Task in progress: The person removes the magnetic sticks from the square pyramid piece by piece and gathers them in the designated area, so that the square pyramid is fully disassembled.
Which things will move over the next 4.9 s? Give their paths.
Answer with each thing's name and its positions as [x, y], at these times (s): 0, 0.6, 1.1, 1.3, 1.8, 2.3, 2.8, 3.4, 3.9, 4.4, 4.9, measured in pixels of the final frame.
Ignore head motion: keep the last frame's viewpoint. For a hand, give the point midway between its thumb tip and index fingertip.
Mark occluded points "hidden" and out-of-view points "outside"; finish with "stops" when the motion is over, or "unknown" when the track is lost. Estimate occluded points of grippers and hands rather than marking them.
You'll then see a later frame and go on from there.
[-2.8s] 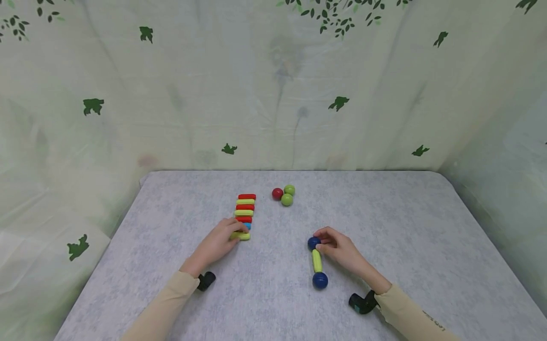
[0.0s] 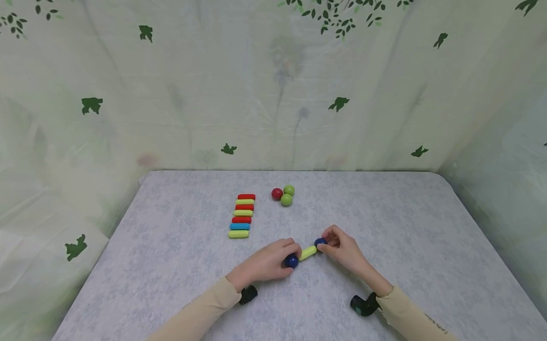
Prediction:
yellow-green magnetic stick: [308, 253] [308, 255] [308, 255] [308, 255] [308, 254] [308, 254] [308, 252] [306, 252] [296, 250] [265, 244] [241, 242]
dark blue magnetic ball: [291, 260] [287, 252] [281, 216] [280, 208] [279, 205] stops
left hand: [289, 265] [285, 254] [278, 216] [277, 209] [273, 204] [275, 211] [296, 247] [301, 253] [290, 249] [261, 245] [237, 244]

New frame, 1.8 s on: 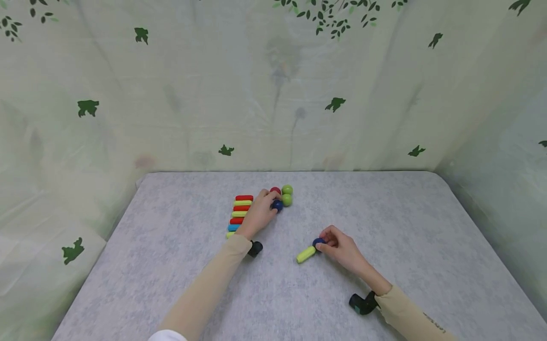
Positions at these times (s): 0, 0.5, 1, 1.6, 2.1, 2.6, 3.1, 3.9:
yellow-green magnetic stick: [306, 255] [306, 254] [306, 253] [304, 252] [294, 250] [262, 245] [239, 243] hidden
left hand: [271, 204] [273, 212] [294, 247] [299, 253] [287, 250] [259, 246] [235, 245] unknown

